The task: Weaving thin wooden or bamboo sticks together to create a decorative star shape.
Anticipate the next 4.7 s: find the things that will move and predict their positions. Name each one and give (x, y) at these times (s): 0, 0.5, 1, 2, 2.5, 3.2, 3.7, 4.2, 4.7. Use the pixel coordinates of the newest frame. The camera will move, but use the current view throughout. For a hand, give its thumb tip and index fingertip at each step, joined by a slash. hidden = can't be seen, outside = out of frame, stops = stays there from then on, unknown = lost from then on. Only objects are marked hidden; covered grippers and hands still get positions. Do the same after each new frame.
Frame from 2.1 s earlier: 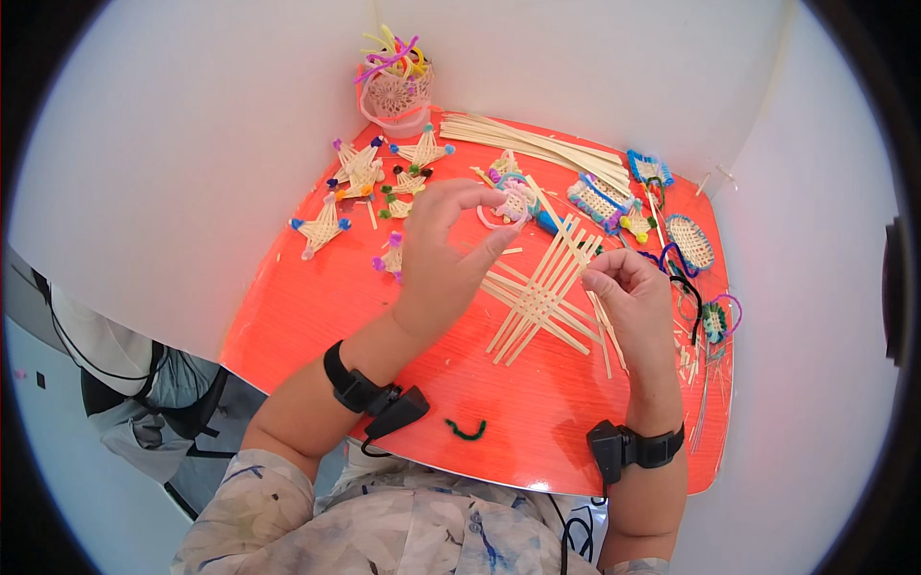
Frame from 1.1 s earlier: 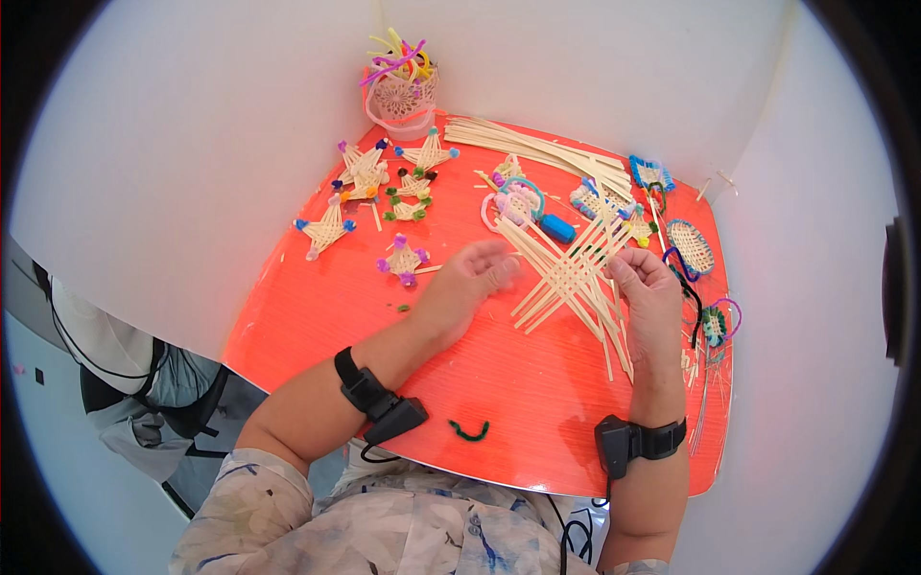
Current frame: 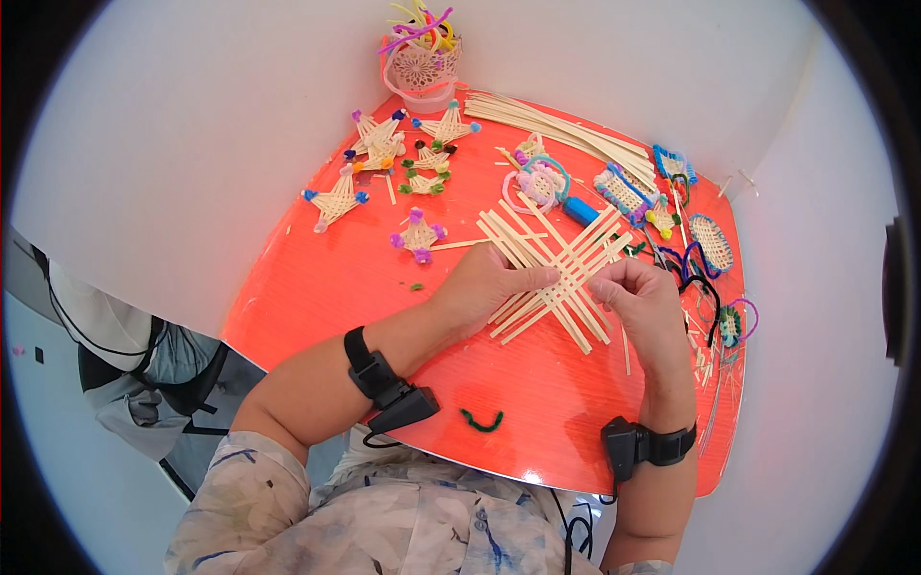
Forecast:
woven bamboo stick lattice: (563, 277) (559, 271) (561, 277) (561, 297) (565, 304) stops
left hand: (554, 273)/(558, 261) (549, 266)/(552, 254) (553, 275)/(555, 261) (529, 272)/(513, 262) (540, 321)/(546, 309) (538, 322)/(545, 309) (539, 323)/(546, 310) (538, 322)/(556, 296) (537, 324)/(553, 299)
right hand: (594, 279)/(596, 281) (595, 274)/(595, 278) (588, 281)/(591, 288) (593, 289)/(593, 299) (595, 297)/(595, 302) (594, 306)/(596, 305) (586, 312)/(598, 304) (568, 329)/(591, 306) (567, 329)/(588, 309)

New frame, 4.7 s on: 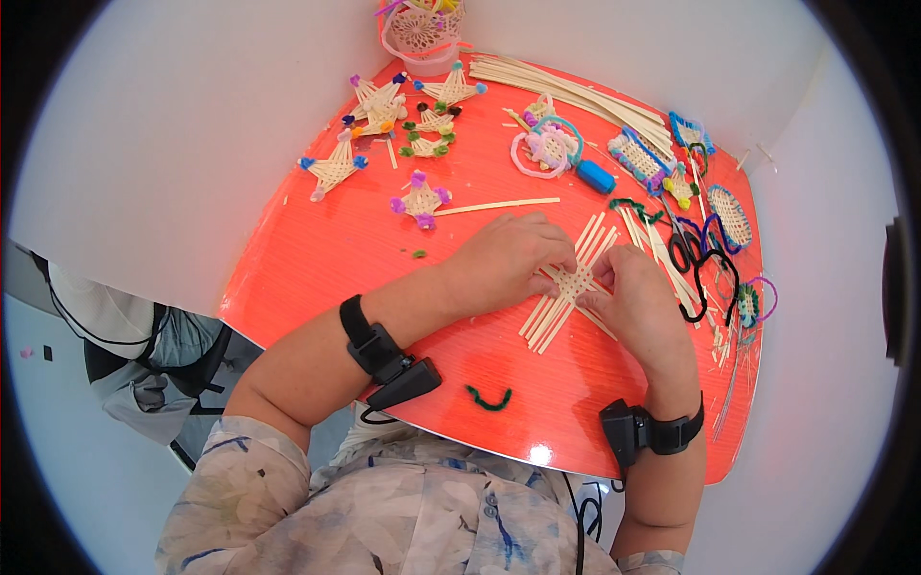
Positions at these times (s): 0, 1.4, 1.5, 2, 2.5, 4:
left hand: (549, 295)/(566, 269) (529, 233)/(530, 216) (503, 214)/(501, 198) (497, 212)/(489, 204) (490, 205)/(491, 200) (553, 292)/(540, 274)
right hand: (580, 301)/(603, 281) (597, 261)/(606, 259) (598, 259)/(607, 256) (597, 256)/(608, 253) (603, 246)/(611, 241) (596, 263)/(602, 272)

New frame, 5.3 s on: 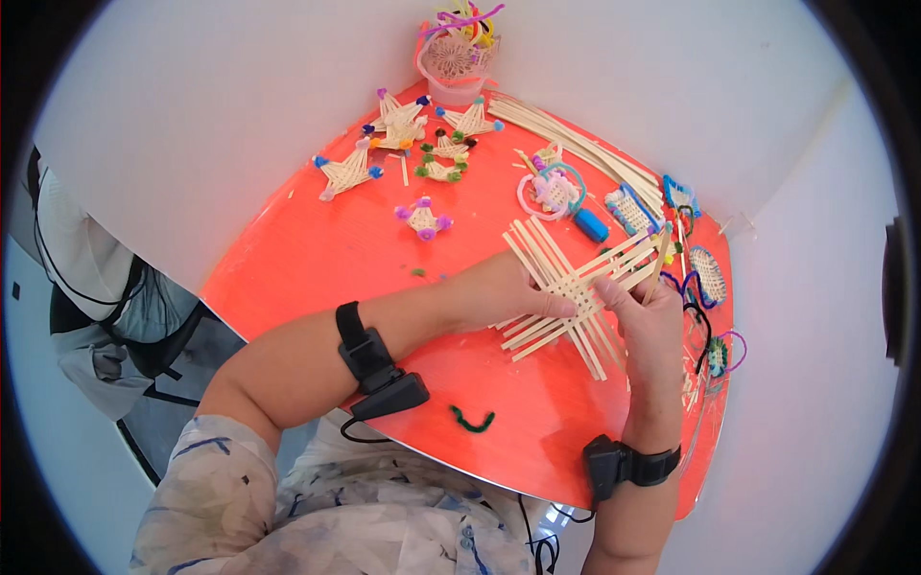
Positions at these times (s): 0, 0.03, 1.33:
thin bamboo stick: (658, 264) (656, 263) (688, 265)
left hand: (575, 313)/(576, 302) (574, 312)/(576, 303) (572, 279)/(574, 278)
right hand: (598, 285)/(600, 284) (596, 287)/(599, 287) (639, 265)/(650, 260)

